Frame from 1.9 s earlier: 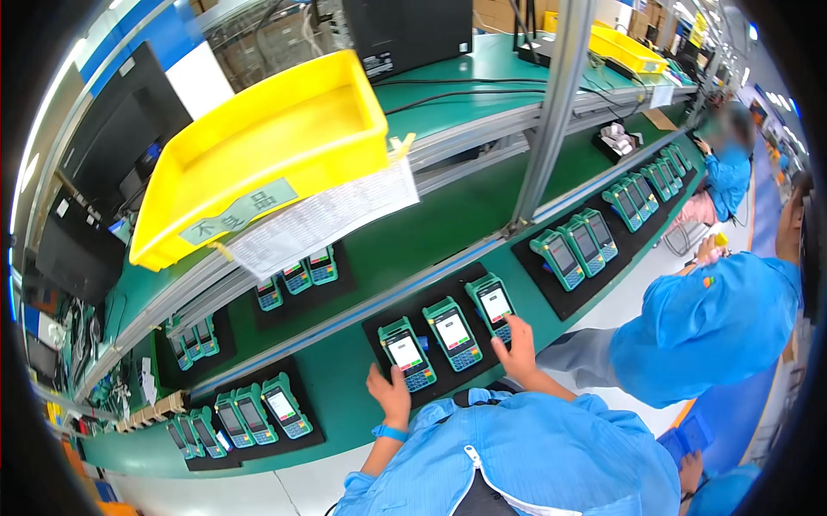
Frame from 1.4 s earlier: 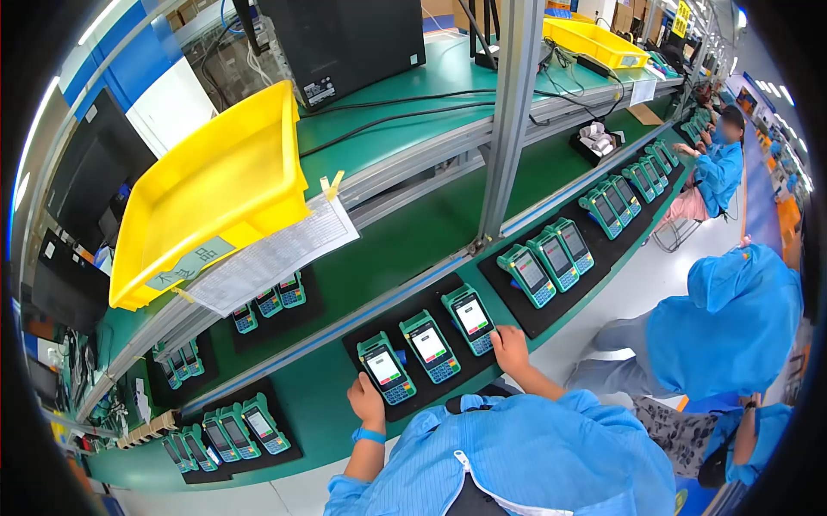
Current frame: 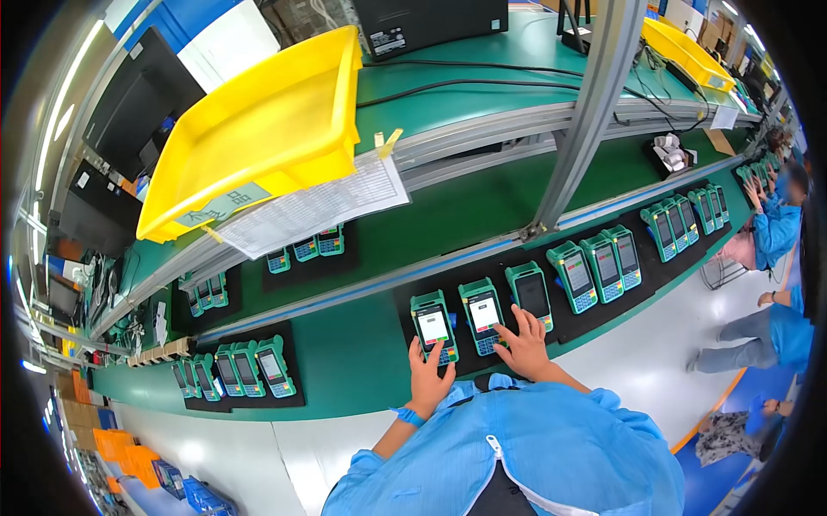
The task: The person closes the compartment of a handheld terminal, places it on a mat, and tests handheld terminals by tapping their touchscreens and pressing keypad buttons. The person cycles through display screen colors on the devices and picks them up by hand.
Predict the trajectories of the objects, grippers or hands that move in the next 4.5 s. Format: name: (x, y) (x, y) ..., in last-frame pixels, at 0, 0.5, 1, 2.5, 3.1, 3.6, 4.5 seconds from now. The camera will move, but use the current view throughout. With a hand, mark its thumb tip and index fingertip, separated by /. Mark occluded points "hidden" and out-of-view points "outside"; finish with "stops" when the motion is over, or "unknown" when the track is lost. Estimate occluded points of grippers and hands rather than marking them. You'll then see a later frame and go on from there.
green handheld terminal with yellow tab: (229, 372) (229, 372) (229, 372) (307, 368) stops
green handheld terminal: (247, 369) (247, 369) (247, 369) (339, 362) stops
green handheld terminal: (274, 368) (274, 368) (274, 368) (377, 356) stops
black mat: (256, 373) (256, 373) (256, 373) (345, 365) (352, 362) stops
left hand: (452, 365)/(441, 342) (432, 366)/(399, 352) (295, 457)/(299, 447) (284, 376)/(291, 373) (290, 377)/(291, 369) (308, 382)/(292, 367) unknown
right hand: (498, 348)/(497, 328) (491, 354)/(489, 328) (351, 395)/(342, 382) (396, 364)/(401, 359) (382, 365)/(387, 337) (353, 388)/(345, 367) (357, 389)/(352, 371)

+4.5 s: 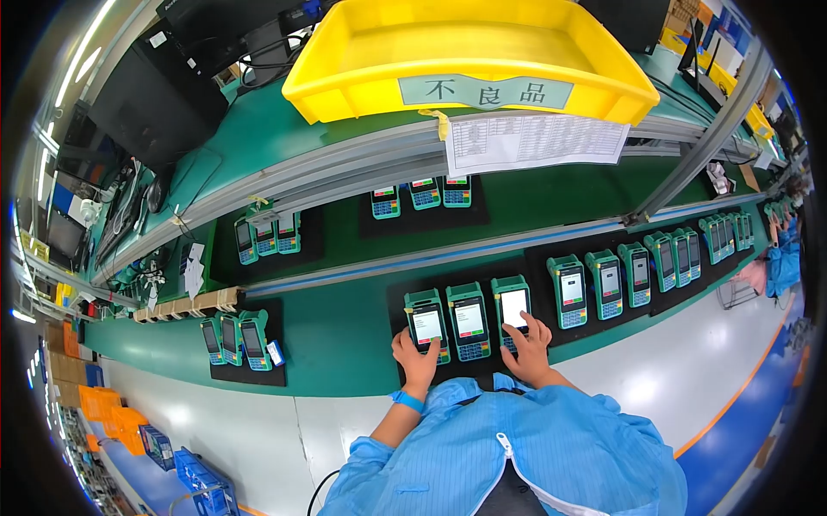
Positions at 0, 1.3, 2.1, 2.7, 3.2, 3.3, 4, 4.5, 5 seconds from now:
green handheld terminal with yellow tab: (428, 328) (428, 328) (425, 324) (422, 337) (411, 341) (412, 342) (417, 325) (428, 323) (426, 319)
right hand: (505, 349)/(505, 328) (528, 331)/(534, 313) (525, 331)/(532, 314) (443, 366)/(443, 320) (435, 385)/(434, 319) (434, 382)/(435, 320) (534, 331)/(545, 311) (579, 322)/(591, 304) (575, 321)/(588, 296)

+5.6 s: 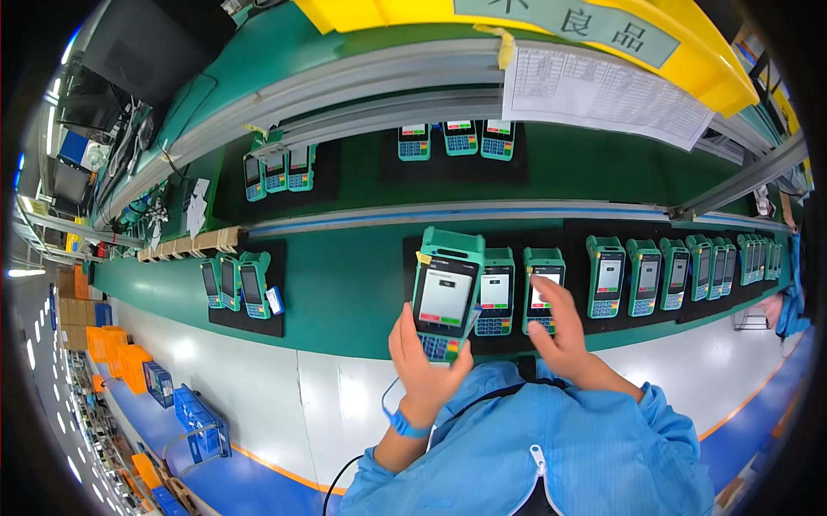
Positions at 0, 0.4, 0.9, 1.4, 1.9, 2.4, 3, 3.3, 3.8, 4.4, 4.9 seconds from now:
green handheld terminal with yellow tab: (445, 297) (485, 346) (519, 351) (529, 348) (509, 342) (422, 265) (452, 301) (454, 295) (438, 291) (410, 334) (411, 238)
left hand: (463, 345)/(406, 308) (510, 429)/(404, 371) (524, 440)/(441, 361) (527, 419)/(454, 379) (524, 430)/(436, 356) (452, 307)/(388, 282) (471, 334)/(427, 310) (469, 328)/(427, 306) (457, 339)/(395, 303) (437, 421)/(336, 360) (433, 273)/(378, 248)
right hand: (533, 325)/(537, 282) (527, 406)/(540, 307) (557, 413)/(587, 315) (554, 386)/(577, 314) (583, 380)/(580, 312) (563, 332)/(561, 305) (554, 342)/(558, 314) (545, 344)/(546, 317) (514, 344)/(513, 316) (455, 403)/(429, 368) (511, 370)/(510, 331)

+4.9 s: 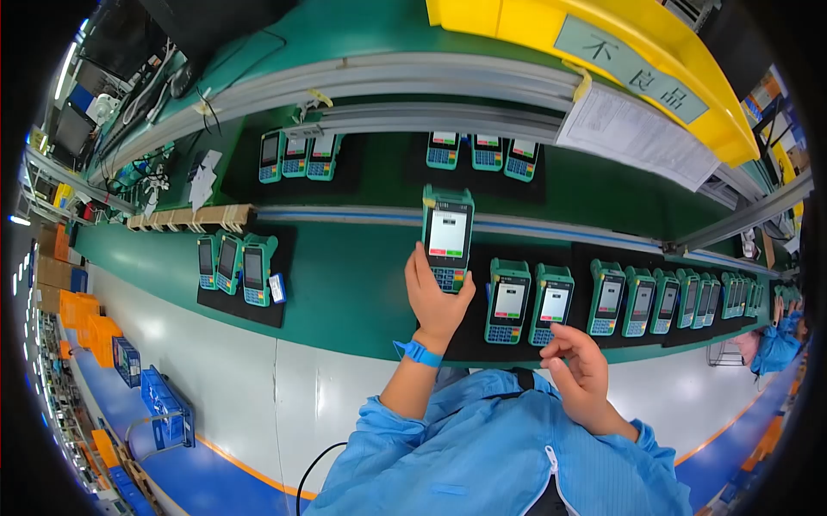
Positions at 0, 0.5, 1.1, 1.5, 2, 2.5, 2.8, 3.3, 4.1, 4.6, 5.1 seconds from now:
green handheld terminal with yellow tab: (447, 239) (458, 296) (460, 302) stops
left hand: (467, 275)/(419, 243) (475, 327)/(437, 303) (480, 336)/(441, 309) (478, 340)/(441, 315) (592, 346)/(588, 316) (611, 334)/(606, 305) (617, 336)/(617, 306) (622, 332)/(627, 308) (623, 331)/(629, 307) (407, 313)/(390, 307) (566, 361)/(570, 356)
right hand: (550, 364)/(554, 327) (564, 353)/(565, 322) (580, 327)/(577, 321) (594, 332)/(593, 324) (646, 341)/(657, 328) (668, 329)/(680, 315) (665, 328)/(677, 312) (651, 332)/(656, 317) (648, 344)/(655, 328) (579, 365)/(576, 354) (614, 367)/(616, 359)

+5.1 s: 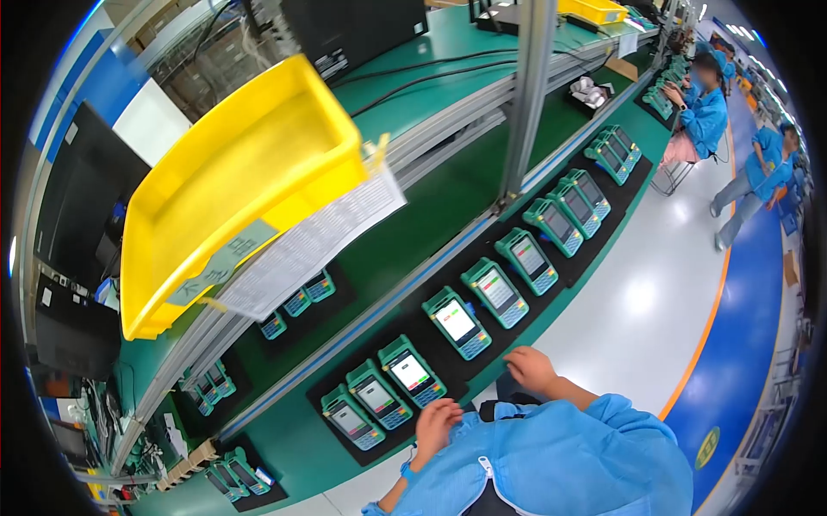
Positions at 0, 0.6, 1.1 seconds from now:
left hand: (446, 407)/(450, 400) (578, 302)/(573, 298) (579, 290)/(577, 295)
right hand: (510, 367)/(507, 359) (624, 256)/(621, 246) (626, 218)/(620, 204)

